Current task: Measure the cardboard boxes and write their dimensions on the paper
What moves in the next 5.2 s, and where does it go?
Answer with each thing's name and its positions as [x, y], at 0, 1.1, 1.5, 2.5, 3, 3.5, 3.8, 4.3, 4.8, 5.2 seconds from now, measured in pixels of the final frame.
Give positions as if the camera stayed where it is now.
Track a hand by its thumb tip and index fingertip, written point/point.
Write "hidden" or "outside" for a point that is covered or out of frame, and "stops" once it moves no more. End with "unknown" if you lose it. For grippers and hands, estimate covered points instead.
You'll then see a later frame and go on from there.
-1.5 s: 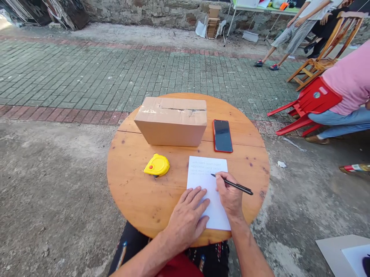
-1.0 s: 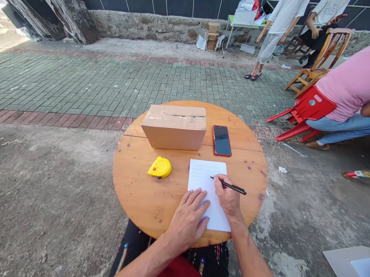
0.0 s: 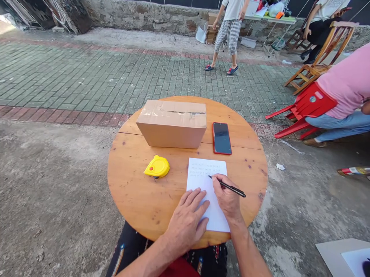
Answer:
black pen: [228, 186] [227, 186] [227, 186] [231, 186] [230, 186] [231, 186] [236, 188] [234, 187] [229, 185] [229, 185]

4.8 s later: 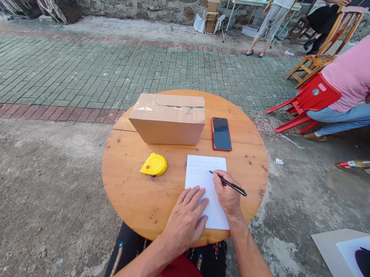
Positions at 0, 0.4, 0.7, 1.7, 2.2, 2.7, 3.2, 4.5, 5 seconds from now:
black pen: [229, 183] [229, 183] [228, 183] [229, 184] [229, 184] [232, 184] [230, 184] [232, 198] [217, 194]
right hand: [216, 174]/[213, 174] [216, 175]/[213, 174] [215, 174]/[212, 174] [215, 175]/[213, 176] [215, 175]/[212, 177] [218, 175]/[215, 176] [217, 175]/[214, 175] [227, 189]/[222, 179] [225, 191]/[213, 180]

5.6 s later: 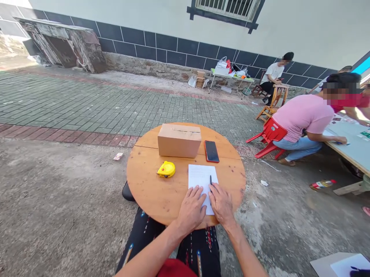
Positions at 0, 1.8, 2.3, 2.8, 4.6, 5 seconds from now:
yellow tape measure: [166, 170] [166, 170] [166, 170] [166, 170] hidden [205, 217]
right hand: [211, 193]/[208, 186] [241, 195]/[236, 188] unknown

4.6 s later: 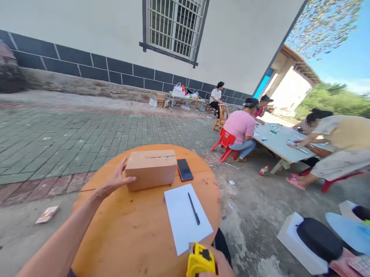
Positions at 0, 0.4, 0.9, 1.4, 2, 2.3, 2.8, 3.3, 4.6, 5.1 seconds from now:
yellow tape measure: hidden [192, 252] [205, 263] [199, 231] [178, 241] [185, 189] [169, 171] [173, 174] [180, 172] [180, 174]
cardboard box: [151, 169] [152, 170] [139, 175] [128, 212] [127, 209] stops
left hand: [136, 174]/[126, 157] [147, 169]/[146, 147] [140, 181]/[148, 157] [133, 214]/[136, 185] [124, 247]/[110, 261] [76, 186]/[61, 203] [93, 186]/[84, 194] [100, 188]/[94, 193] [101, 186]/[105, 186] [101, 186]/[92, 196]

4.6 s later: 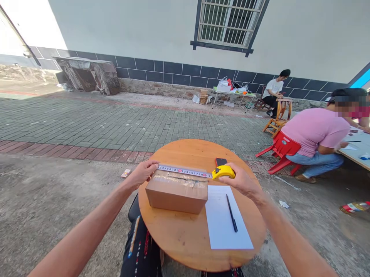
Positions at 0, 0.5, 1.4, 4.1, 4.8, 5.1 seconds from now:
yellow tape measure: [223, 172] [224, 174] [205, 225] [192, 217] [193, 217] [201, 216]
left hand: [160, 166]/[161, 167] [160, 166]/[154, 172] [198, 165]/[194, 167] unknown
right hand: [220, 178]/[221, 172] [221, 179]/[223, 173] [201, 227]/[209, 208] [192, 218]/[190, 197] stops

